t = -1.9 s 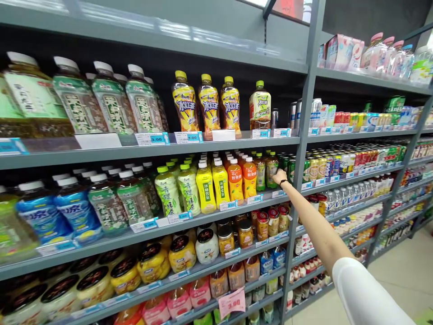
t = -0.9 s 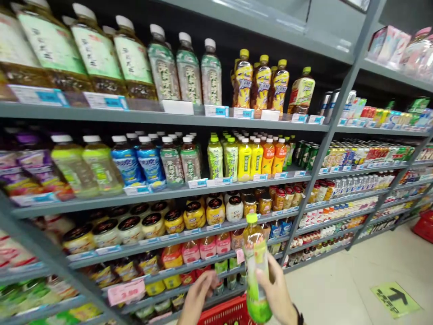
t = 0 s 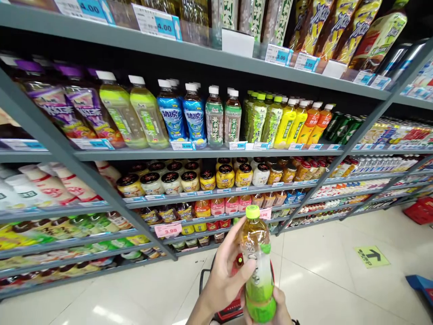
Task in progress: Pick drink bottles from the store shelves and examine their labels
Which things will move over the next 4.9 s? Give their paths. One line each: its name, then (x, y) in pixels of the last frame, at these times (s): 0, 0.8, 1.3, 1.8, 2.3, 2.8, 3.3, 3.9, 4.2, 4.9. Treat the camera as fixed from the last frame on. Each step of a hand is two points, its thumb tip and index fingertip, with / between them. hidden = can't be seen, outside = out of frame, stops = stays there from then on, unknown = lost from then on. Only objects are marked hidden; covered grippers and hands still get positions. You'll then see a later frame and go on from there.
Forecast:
green tea bottle with lime cap: (257, 264) (258, 260) (265, 272) (251, 268) (237, 259) (237, 255) (229, 263) (211, 277) (213, 271) (227, 258)
left hand: (250, 260)/(244, 221) (265, 264)/(248, 231) (266, 279)/(256, 244) (251, 256)/(235, 223) (219, 240)/(209, 217) (209, 233)/(216, 218) (194, 232)/(212, 212) (177, 238)/(199, 223) (174, 244)/(198, 220) (204, 242)/(214, 218)
right hand: (272, 286)/(243, 285) (263, 288)/(244, 278) (276, 293)/(242, 301) (271, 283)/(240, 324) (258, 305)/(244, 280) (251, 300)/(268, 263) (261, 304)/(258, 289) outside/(236, 313) outside/(246, 279) (258, 290)/(228, 302)

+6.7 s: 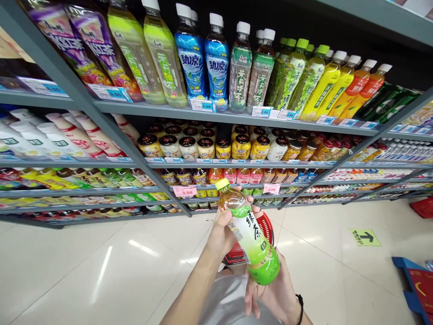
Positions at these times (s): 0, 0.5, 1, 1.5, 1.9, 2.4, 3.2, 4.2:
green tea bottle with lime cap: (249, 233) (248, 230) (240, 233) (241, 233) (245, 238) (244, 233) (247, 237) (245, 242)
left hand: (231, 211)/(239, 187) (237, 210)/(241, 187) (219, 200)/(243, 191) (220, 210)/(243, 203) (232, 232)/(253, 216) (236, 221)/(253, 208) (249, 201)/(251, 195) (241, 200)/(248, 197)
right hand: (275, 247)/(245, 282) (265, 249)/(251, 290) (262, 247)/(232, 268) (261, 246)/(238, 255) (258, 244)/(237, 252) (255, 241)/(235, 252) (257, 251)/(233, 287) (258, 254)/(232, 292)

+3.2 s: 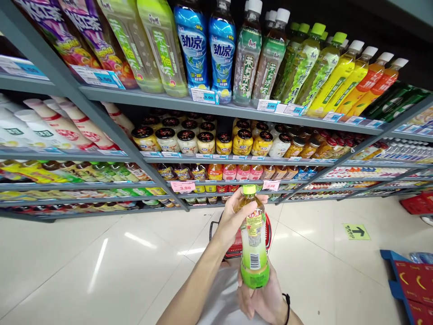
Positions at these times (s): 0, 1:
left hand: (258, 202)/(257, 194) (249, 201)/(255, 197)

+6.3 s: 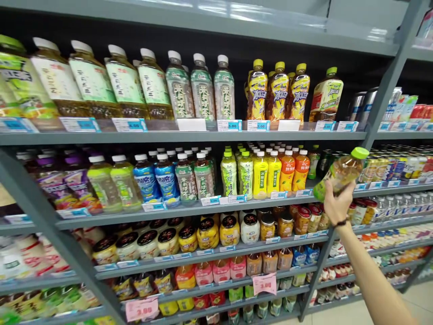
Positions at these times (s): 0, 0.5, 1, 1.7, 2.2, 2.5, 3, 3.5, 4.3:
green tea bottle with lime cap: (340, 175) outside outside outside outside outside outside outside outside

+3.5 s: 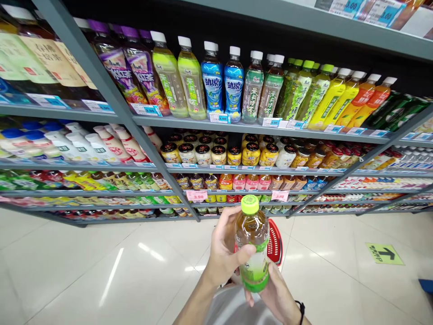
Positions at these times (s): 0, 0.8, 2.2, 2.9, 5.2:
green tea bottle with lime cap: (252, 245) (252, 248) (237, 252) (239, 247) (274, 249)
left hand: (254, 248)/(246, 211) (253, 251)/(245, 211) (218, 212)/(242, 198) (213, 217)/(240, 204) (270, 233)/(274, 214)
right hand: (267, 262)/(247, 260) (265, 268)/(247, 264) (255, 302)/(240, 267) (241, 297)/(259, 263) (277, 303)/(288, 275)

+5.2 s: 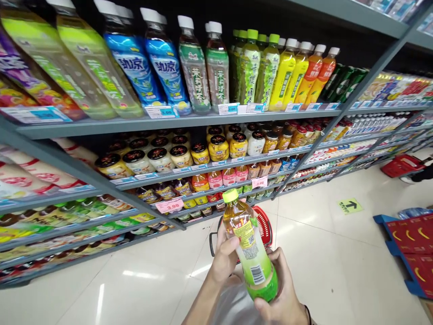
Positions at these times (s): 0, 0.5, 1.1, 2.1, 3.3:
green tea bottle with lime cap: (249, 246) (295, 226) (343, 211) (355, 200) hidden
left hand: (237, 235)/(244, 209) (297, 212)/(294, 193) (351, 193)/(334, 176) (377, 200)/(369, 179) unknown
right hand: (258, 301)/(268, 265) (299, 271)/(303, 247) (357, 248)/(328, 227) (349, 208)/(340, 224) (295, 252)/(295, 257)

